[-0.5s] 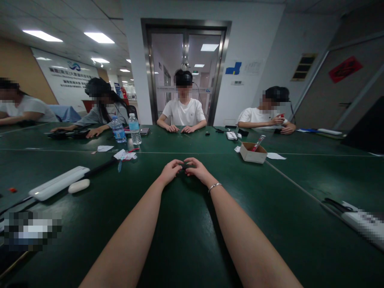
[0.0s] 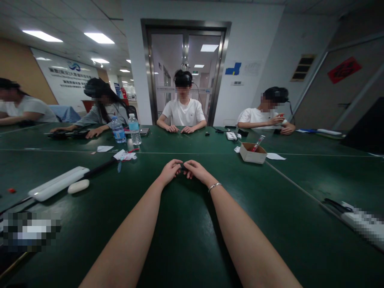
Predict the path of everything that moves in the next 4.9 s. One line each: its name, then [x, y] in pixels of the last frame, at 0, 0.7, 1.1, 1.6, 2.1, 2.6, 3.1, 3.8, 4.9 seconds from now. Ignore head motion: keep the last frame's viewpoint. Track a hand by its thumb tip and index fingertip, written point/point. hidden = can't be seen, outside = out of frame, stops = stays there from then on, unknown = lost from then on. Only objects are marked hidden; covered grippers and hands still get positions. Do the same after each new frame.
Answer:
left hand: [180, 166]/[182, 164] [180, 164]/[183, 166] [180, 166]/[183, 165] [180, 164]/[183, 166] [179, 166]/[183, 166] [179, 166]/[183, 166] [179, 166]/[183, 166] [179, 166]/[183, 166] [188, 170]/[186, 169]

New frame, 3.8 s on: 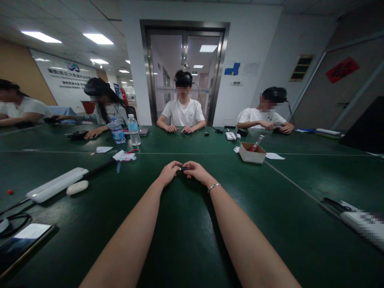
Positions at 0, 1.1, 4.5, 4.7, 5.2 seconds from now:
left hand: [179, 166]/[182, 166] [188, 170]/[185, 170] [187, 169]/[185, 168] [184, 166]/[183, 165] [183, 163]/[182, 164]
right hand: [184, 173]/[183, 168] [184, 174]/[183, 173] [295, 180]/[284, 171] [204, 163]/[208, 163] [184, 165]/[182, 164]

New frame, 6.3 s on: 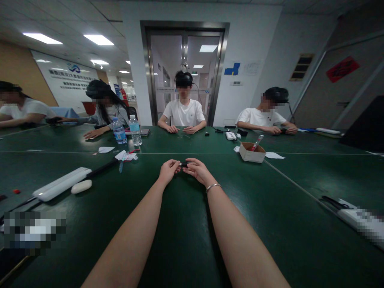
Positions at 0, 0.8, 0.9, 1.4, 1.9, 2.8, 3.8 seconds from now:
left hand: [180, 162]/[180, 164] [180, 160]/[179, 168] [180, 160]/[179, 167] [178, 160]/[178, 170] [177, 160]/[177, 171] [180, 163]/[180, 162] [180, 162]/[183, 165]

